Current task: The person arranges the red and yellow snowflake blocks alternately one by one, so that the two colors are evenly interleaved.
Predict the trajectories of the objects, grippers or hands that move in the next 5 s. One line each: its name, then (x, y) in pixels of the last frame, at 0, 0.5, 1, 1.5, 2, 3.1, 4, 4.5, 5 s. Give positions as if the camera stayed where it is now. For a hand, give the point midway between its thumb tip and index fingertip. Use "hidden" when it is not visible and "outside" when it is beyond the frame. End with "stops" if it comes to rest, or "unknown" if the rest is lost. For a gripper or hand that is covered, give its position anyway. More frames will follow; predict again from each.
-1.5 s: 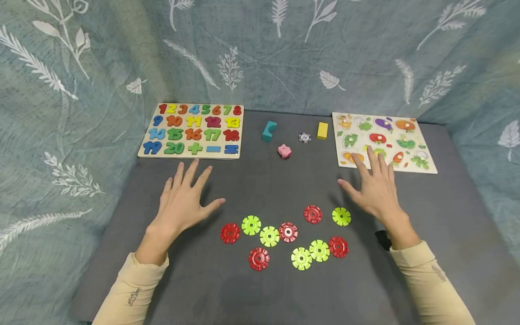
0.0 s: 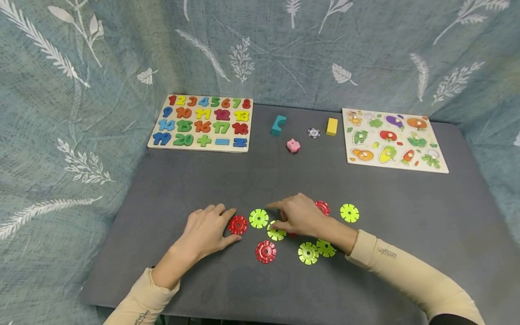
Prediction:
red snowflake block: (237, 226) (237, 226) (237, 226) (238, 227) (238, 227) (229, 187) (226, 177) stops
left hand: (229, 222) (228, 222) (229, 224) (228, 226) (227, 227) (218, 189) (216, 179) stops

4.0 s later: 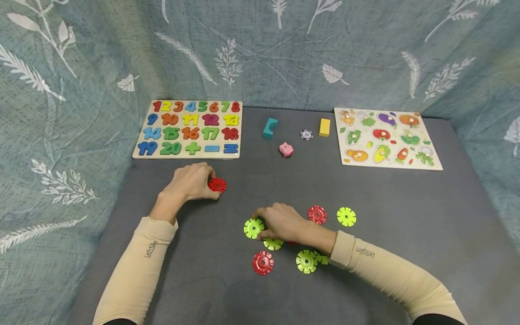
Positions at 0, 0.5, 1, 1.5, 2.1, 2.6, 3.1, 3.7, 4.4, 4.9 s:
yellow-green snowflake block: (253, 228) (253, 228) (252, 229) (253, 229) (252, 231) (252, 228) (244, 201) (235, 186) stops
right hand: (244, 226) (244, 226) (245, 228) (246, 228) (241, 231) (242, 228) (234, 201) (227, 187) (226, 185) (224, 183)

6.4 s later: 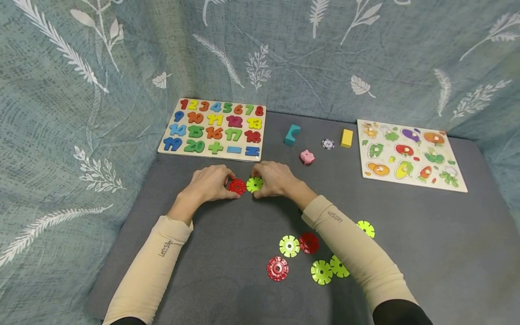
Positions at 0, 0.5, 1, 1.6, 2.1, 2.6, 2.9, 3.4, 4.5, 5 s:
left hand: (227, 187) (232, 192) (245, 211) (267, 244) (269, 260) (268, 262) stops

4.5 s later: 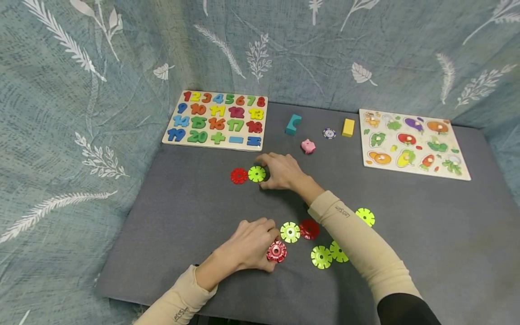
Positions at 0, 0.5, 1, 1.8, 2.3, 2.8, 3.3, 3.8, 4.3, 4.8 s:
red snowflake block: (276, 252) (276, 250) (277, 253) (279, 253) (279, 253) (279, 253) (279, 253) (279, 255) (278, 258) (278, 229)
left hand: (264, 249) (265, 248) (267, 246) (249, 174) stops
right hand: (249, 172) (249, 172) (249, 173) (255, 171) (255, 172) (260, 202) (269, 247) (270, 251) (270, 251) (269, 226)

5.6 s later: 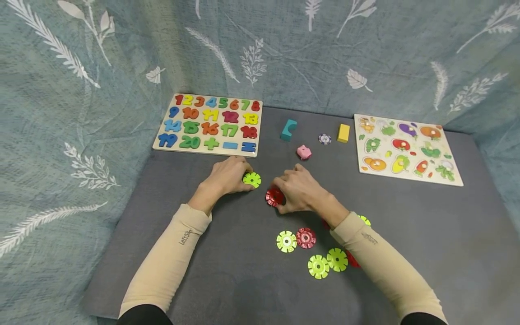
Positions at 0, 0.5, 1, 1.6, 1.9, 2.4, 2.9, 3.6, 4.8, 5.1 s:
red snowflake block: (275, 197) (273, 185) stops
left hand: (243, 180) (243, 179) (243, 180) (242, 182) (242, 181) (243, 181) (243, 182) (255, 181) (261, 182) (261, 182)
right hand: (265, 196) (262, 185) (262, 181) (259, 179) (259, 178) (260, 179) (261, 181) (263, 181) (276, 220) (275, 236)

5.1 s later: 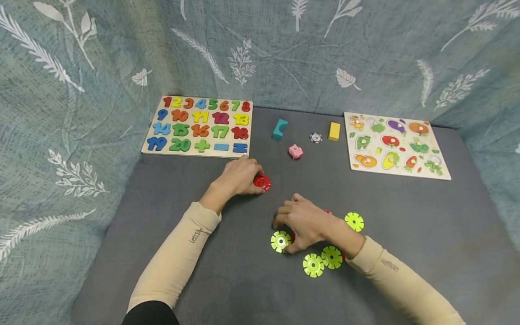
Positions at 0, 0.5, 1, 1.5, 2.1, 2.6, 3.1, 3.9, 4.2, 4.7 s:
yellow-green snowflake block: (280, 241) (281, 247) (280, 246) (285, 223) (284, 204) (282, 188) (281, 184) stops
right hand: (269, 237) (270, 245) (270, 244) (274, 223) (274, 204) (271, 189) (270, 184) stops

